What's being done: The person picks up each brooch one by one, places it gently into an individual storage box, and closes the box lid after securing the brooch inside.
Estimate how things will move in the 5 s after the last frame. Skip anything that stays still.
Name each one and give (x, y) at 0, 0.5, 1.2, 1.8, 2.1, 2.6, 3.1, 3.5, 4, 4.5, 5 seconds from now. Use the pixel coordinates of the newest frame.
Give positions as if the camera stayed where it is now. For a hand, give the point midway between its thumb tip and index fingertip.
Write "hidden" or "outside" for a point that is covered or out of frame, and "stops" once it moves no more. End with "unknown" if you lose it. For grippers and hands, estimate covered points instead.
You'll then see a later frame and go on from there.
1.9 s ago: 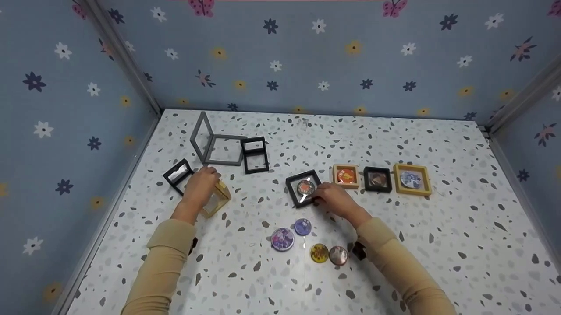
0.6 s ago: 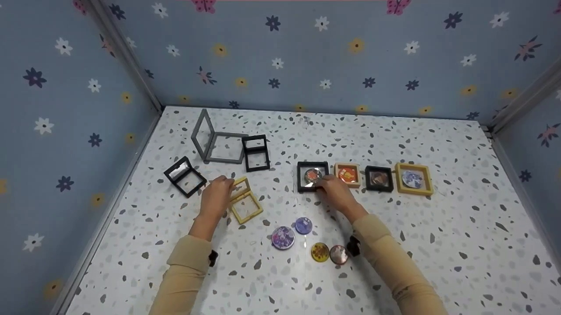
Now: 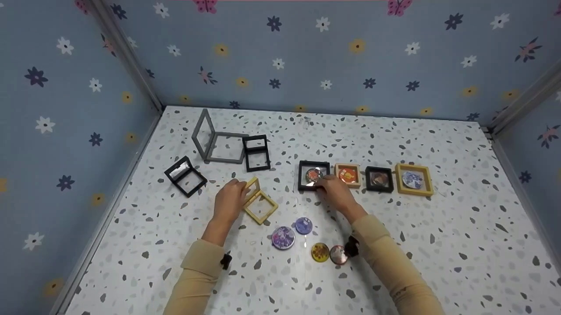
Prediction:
small yellow storage box: (259, 204) (267, 205) (275, 207) stops
small blue-purple brooch: (303, 226) (303, 226) (303, 226) (303, 226) (304, 225) (304, 224) (304, 224) (299, 218) (289, 209) (282, 208) (280, 209)
left hand: (241, 188) (251, 189) (258, 193) (262, 192) stops
right hand: (312, 183) (311, 184) (302, 193) (295, 212) (294, 219) (293, 223) (293, 222) (288, 217) (277, 207) (271, 205) (269, 204)

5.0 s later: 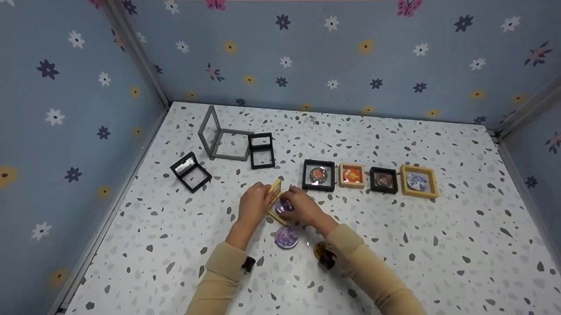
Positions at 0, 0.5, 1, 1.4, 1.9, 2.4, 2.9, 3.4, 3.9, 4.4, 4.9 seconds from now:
left hand: (267, 187) (267, 187) (268, 188) (268, 189) (274, 190) (283, 200) (286, 205) (287, 208) (287, 211) (281, 205) (264, 177)
right hand: (273, 202) (277, 202) (286, 202) (287, 204) (287, 205) (287, 205) (287, 205) (286, 204) (286, 203) (290, 202) (286, 206)

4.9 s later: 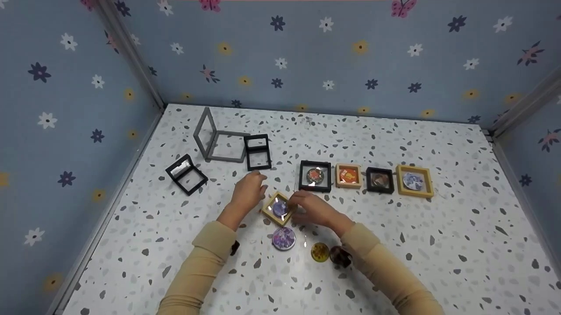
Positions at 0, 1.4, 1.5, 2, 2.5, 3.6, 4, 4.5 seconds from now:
small yellow storage box: (279, 209) (295, 213) (297, 214) (308, 217) (321, 219) (353, 220) (363, 219) (377, 219)
small blue-purple brooch: (280, 208) (297, 213) (298, 214) (309, 216) (322, 219) (354, 219) (364, 219) (378, 218)
small black storage box: (258, 154) (259, 154) (259, 154) (262, 159) (264, 165) (276, 192) (281, 199) (288, 207)
left hand: (261, 178) (244, 136) (244, 136) (246, 143) (246, 149) (259, 174) (263, 181) (271, 188)
right hand: (283, 208) (297, 218) (299, 219) (310, 222) (321, 224) (352, 227) (361, 227) (375, 226)

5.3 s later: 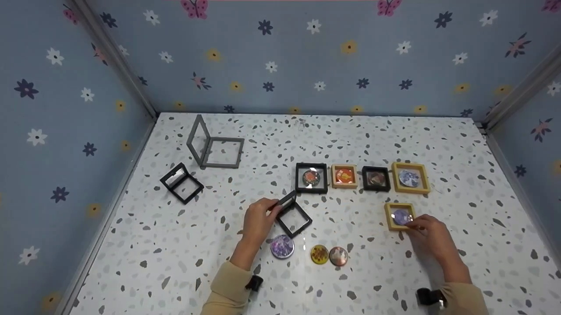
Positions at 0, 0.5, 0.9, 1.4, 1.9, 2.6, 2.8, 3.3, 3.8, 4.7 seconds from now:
small yellow storage box: (401, 216) (411, 215) stops
small blue-purple brooch: (401, 216) (412, 215) stops
reddish-brown brooch: (338, 256) (338, 256) (338, 256) (338, 256) (338, 256) (338, 256) (338, 256) (339, 256) (340, 258) (333, 240)
right hand: (400, 224) (411, 224) (415, 225) (396, 230) (361, 244) (336, 268) (332, 269) (330, 259) (329, 256) (324, 239)

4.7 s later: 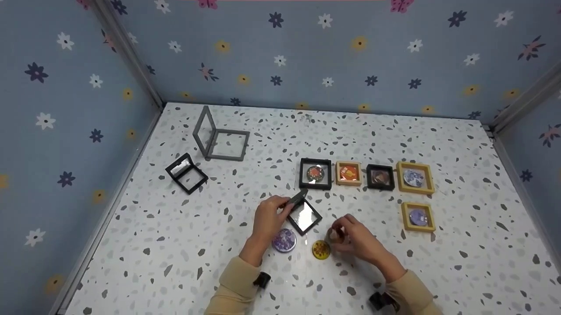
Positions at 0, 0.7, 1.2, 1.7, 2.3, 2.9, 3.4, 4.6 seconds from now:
reddish-brown brooch: (335, 236) (315, 217) (306, 214) stops
left hand: (286, 198) (287, 198) (287, 198) (286, 198) (286, 198) (286, 198) (287, 200) (300, 221)
right hand: (326, 234) (306, 212) (297, 210) (295, 211) (298, 210) (308, 213) stops

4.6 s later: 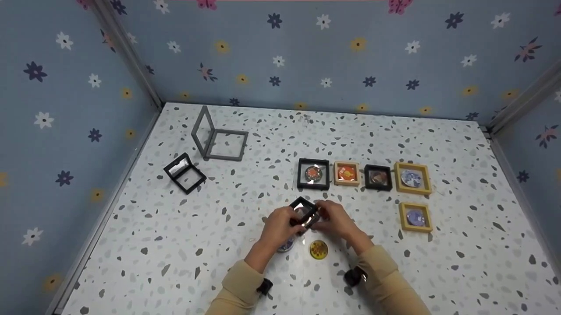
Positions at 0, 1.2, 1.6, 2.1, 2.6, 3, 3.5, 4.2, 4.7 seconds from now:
small black storage box: (302, 214) (302, 215) (301, 215) (302, 216) (301, 216) (302, 216) (314, 219) (334, 226) (348, 226)
reddish-brown brooch: (302, 214) (302, 214) (302, 214) (302, 214) (301, 215) (303, 215) (315, 219) (335, 225) (350, 226)
left hand: (298, 221) (298, 224) (298, 225) (291, 218) (264, 189) (241, 166) (212, 141) (189, 128) (195, 130)
right hand: (305, 214) (305, 214) (305, 214) (309, 211) (304, 220) (303, 222) (314, 224) (333, 231) (345, 232)

